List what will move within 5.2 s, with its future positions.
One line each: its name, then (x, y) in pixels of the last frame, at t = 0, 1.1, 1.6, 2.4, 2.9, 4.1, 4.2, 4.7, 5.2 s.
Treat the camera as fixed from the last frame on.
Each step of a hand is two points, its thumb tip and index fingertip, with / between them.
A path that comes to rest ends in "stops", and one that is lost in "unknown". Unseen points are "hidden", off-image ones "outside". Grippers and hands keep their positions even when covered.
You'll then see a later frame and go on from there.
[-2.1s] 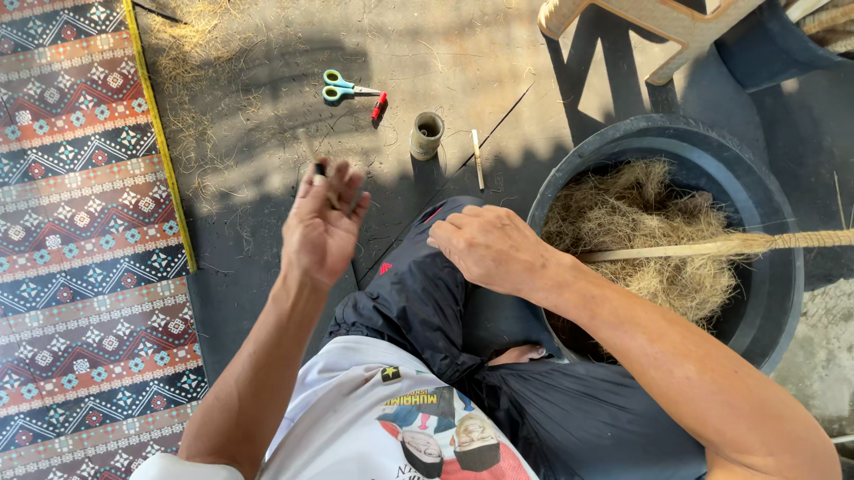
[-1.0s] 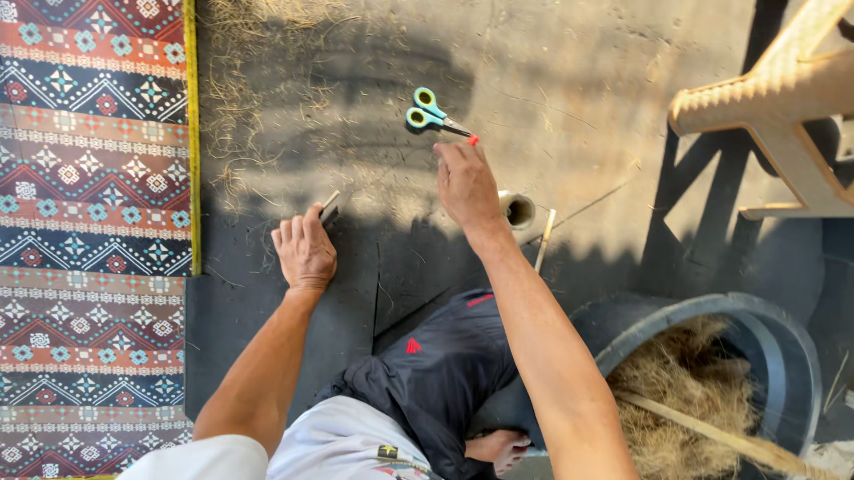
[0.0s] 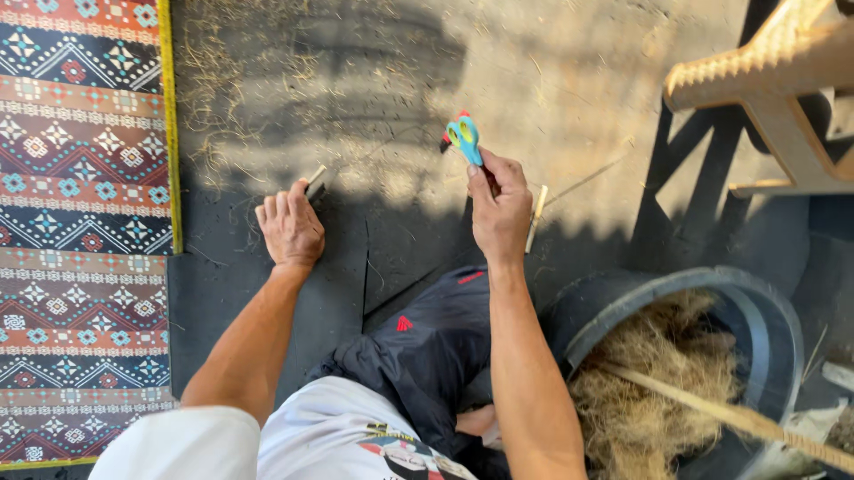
blue-handled scissors: (470, 147) (425, 279) (438, 264) (394, 283) (414, 275) (415, 266) (417, 263) (410, 266) (461, 270)
bamboo stick wound with black thread: (308, 184) (285, 154) (310, 150) (306, 133) (318, 144) (331, 157) (335, 160) (338, 157) (420, 147)
left hand: (307, 181)/(305, 157) (293, 150)/(287, 124) (317, 143)/(319, 118) (311, 135)/(311, 104) (321, 154)/(320, 127) (331, 172)/(333, 148) (335, 174)/(338, 152) (340, 166)/(343, 147) (416, 159)/(430, 131)
right hand: (473, 165)/(476, 149) (439, 239)/(431, 215) (427, 238)/(407, 221) (387, 289)/(357, 255) (432, 276)/(368, 260) (432, 266)/(378, 261) (437, 264)/(380, 261) (427, 267)/(374, 267) (479, 290)/(418, 268)

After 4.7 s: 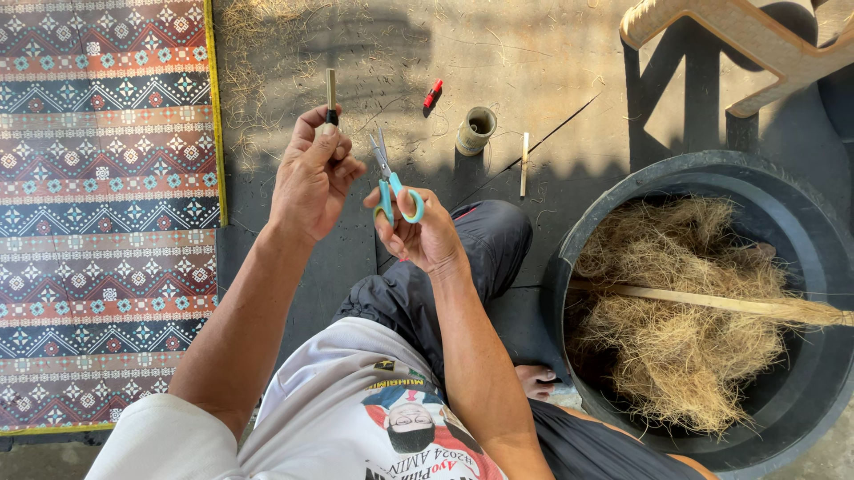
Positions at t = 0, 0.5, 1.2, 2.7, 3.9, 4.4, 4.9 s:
blue-handled scissors: (391, 183) (428, 171) (424, 171) (444, 156) (457, 160) (495, 137) (480, 130)
bamboo stick wound with black thread: (331, 117) (385, 88) (368, 70) (415, 95) (338, 178) (372, 195) (459, 115)
left hand: (333, 123)/(334, 111) (382, 96)/(390, 75) (366, 84)/(373, 57) (405, 111)/(420, 84) (343, 164)/(344, 155) (381, 181)/(377, 174) (505, 123)/(479, 82)
right hand: (406, 184)/(369, 202) (447, 187)/(402, 192) (436, 194)/(400, 192) (470, 174)/(419, 182) (436, 165)/(458, 158) (509, 136)/(505, 135) (493, 138)/(491, 124)

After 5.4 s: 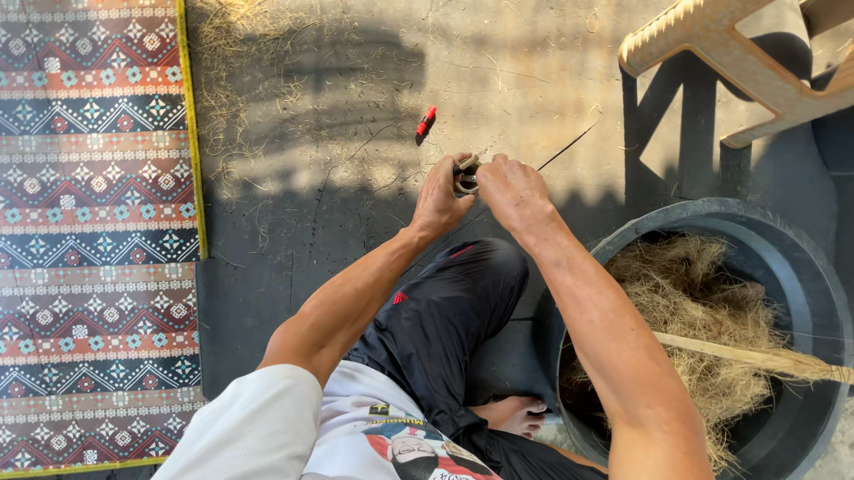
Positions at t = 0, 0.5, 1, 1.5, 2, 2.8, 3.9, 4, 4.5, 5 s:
blue-handled scissors: (471, 179) (420, 176) (215, 144) (203, 164) (208, 158) stops
red lighter: (426, 121) (426, 121) (426, 121) (426, 121) (426, 121) (426, 121) (426, 121) (427, 122) (402, 121) (199, 146)
bamboo tube holder: (464, 177) (399, 184) (231, 164) (232, 168) (237, 161) stops
plain flat bamboo stick: (520, 193) (520, 193) (520, 185) (516, 195) (377, 171) (192, 165) (235, 177) stops
bamboo stick wound with black thread: (459, 167) (328, 168) (189, 169) (188, 177) (318, 206) (171, 146) (406, 123) (423, 117) (388, 112) (185, 120)
left hand: (489, 185)/(481, 135) (429, 183)/(408, 143) (254, 135)/(195, 125) (247, 132)/(164, 133) (355, 184)/(341, 184) (180, 159)/(167, 148) (431, 120)/(409, 109) (445, 116)/(426, 98) (417, 108)/(396, 104) (195, 140)/(176, 125)
right hand: (489, 183)/(489, 177) (421, 197)/(421, 190) (511, 179)/(511, 174) (508, 203)/(518, 209) (375, 185)/(381, 186) (369, 209)/(373, 209) (397, 198)/(392, 201) stops

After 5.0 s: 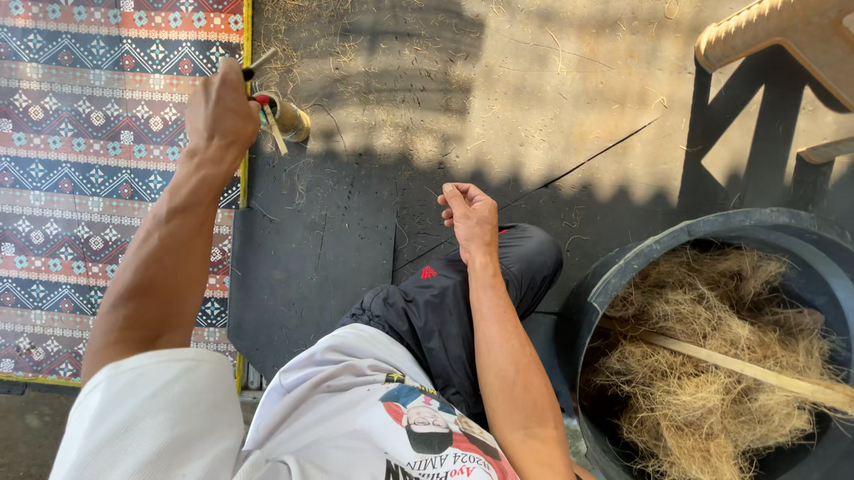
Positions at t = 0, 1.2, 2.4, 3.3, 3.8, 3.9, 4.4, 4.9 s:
red lighter: (259, 100) (290, 111) stops
bamboo stick wound with black thread: (248, 73) (639, 190) outside outside outside outside outside hidden
left hand: (255, 94)/(239, 77) (623, 241)/(624, 239) (775, 466)/(791, 385) (739, 379)/(733, 384) (728, 356)/(727, 364) (724, 349)/(723, 358) (707, 328)/(707, 342) (716, 336)/(711, 347)

